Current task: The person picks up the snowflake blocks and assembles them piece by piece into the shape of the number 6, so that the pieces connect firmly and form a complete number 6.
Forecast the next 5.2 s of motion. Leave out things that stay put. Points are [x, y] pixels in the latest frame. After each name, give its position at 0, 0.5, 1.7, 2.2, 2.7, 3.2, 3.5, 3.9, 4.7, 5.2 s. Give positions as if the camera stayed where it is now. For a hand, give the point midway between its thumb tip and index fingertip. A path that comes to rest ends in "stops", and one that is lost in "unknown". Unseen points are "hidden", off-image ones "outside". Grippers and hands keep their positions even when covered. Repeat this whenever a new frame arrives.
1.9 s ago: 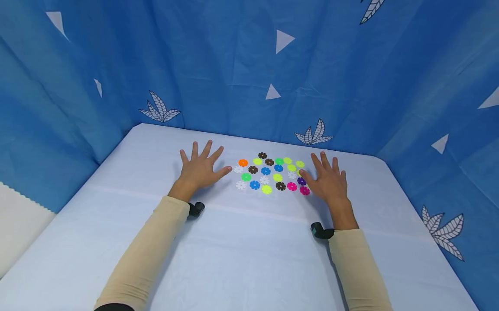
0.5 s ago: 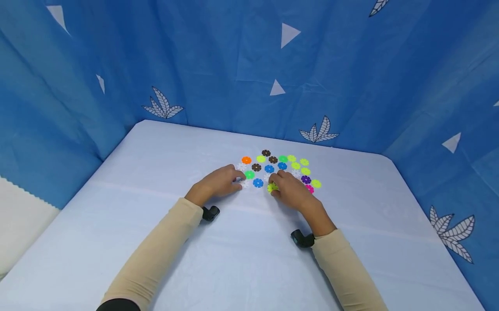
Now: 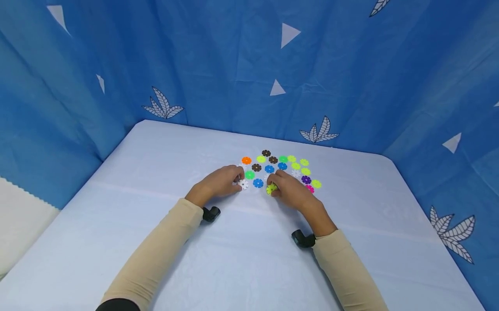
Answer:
white snowflake block: [243, 184] [248, 189] [255, 197] stops
yellow-green snowflake block: [271, 188] [266, 191] [261, 194] [260, 195] [260, 196] [258, 197] [258, 194] [259, 193] [260, 193] [261, 197]
left hand: [242, 186] [248, 189] [254, 197] [253, 197] [253, 198] [253, 198] [255, 197] stops
right hand: [269, 192] [264, 194] [261, 198] [260, 199] [261, 200] [259, 201] [258, 199] [258, 198] [297, 189] [295, 188]

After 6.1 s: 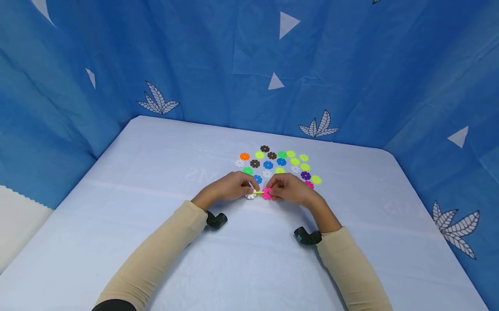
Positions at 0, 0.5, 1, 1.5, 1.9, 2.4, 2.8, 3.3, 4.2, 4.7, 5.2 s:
brown snowflake block: hidden hidden hidden hidden hidden [282, 182] [283, 183] [274, 188] [270, 190] stops
right hand: [268, 192] [268, 193] [266, 194] [266, 193] [266, 191] [281, 183] [284, 185] [276, 189] [270, 191] stops

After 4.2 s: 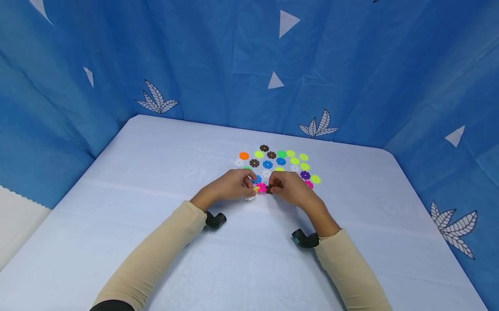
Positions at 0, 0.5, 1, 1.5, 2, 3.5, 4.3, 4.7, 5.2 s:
pink snowflake block: [310, 184] [310, 184] [310, 184] [310, 184] [310, 184] [307, 188] [274, 188] stops
right hand: [270, 191] [268, 192] [266, 193] [266, 192] [266, 189] [309, 193] [278, 187] [275, 187] [274, 188]

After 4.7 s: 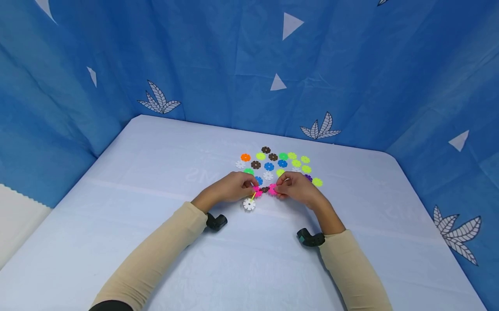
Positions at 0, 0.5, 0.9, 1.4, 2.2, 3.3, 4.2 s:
yellow-green snowflake block: [317, 182] [317, 182] [317, 182] [317, 182] [317, 182] [316, 180] [279, 189]
right hand: [276, 189] [275, 190] [273, 192] [272, 193] [272, 192] [319, 184] [280, 191]

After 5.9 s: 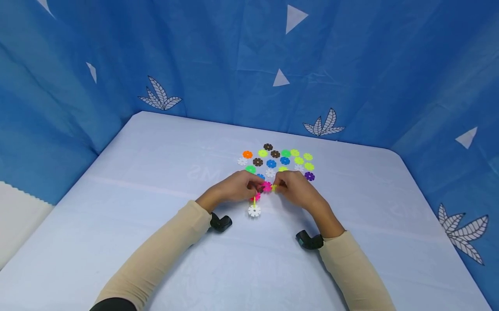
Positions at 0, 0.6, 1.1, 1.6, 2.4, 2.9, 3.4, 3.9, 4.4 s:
purple snowflake block: [310, 176] [310, 176] [309, 176] [309, 175] [285, 188] stops
right hand: [274, 191] [274, 191] [281, 184] [313, 177] [287, 186] [285, 187] stops

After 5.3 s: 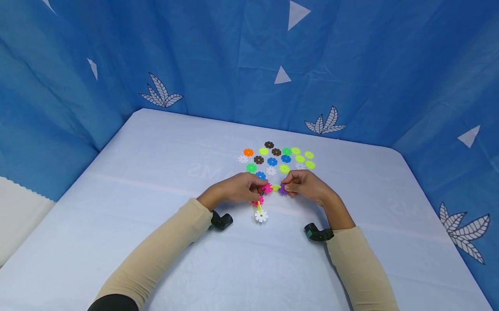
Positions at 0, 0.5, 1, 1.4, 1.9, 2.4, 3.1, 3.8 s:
white snowflake block: [260, 216] [261, 217] [263, 217] [260, 216] [262, 219] [266, 225] [269, 223] [273, 223]
yellow-green snowflake block: [259, 207] [259, 207] [260, 208] [259, 207] [259, 210] [261, 216] [263, 215] [266, 216]
pink snowflake block: [267, 188] [268, 188] [268, 189] [267, 188] [263, 190] [260, 195] stops
yellow-green snowflake block: [276, 187] [276, 189] [276, 188] [275, 186] [272, 187] [267, 189] stops
purple snowflake block: [283, 189] [282, 191] [282, 191] [283, 187] [279, 186] [274, 188] [271, 185] [270, 184]
white snowflake block: [300, 166] [300, 166] [300, 166] [300, 166] [300, 166] [302, 174] [284, 185] [278, 184]
right hand: [283, 188] [283, 189] [282, 189] [285, 182] [302, 171] [304, 177] [285, 187] [281, 186]

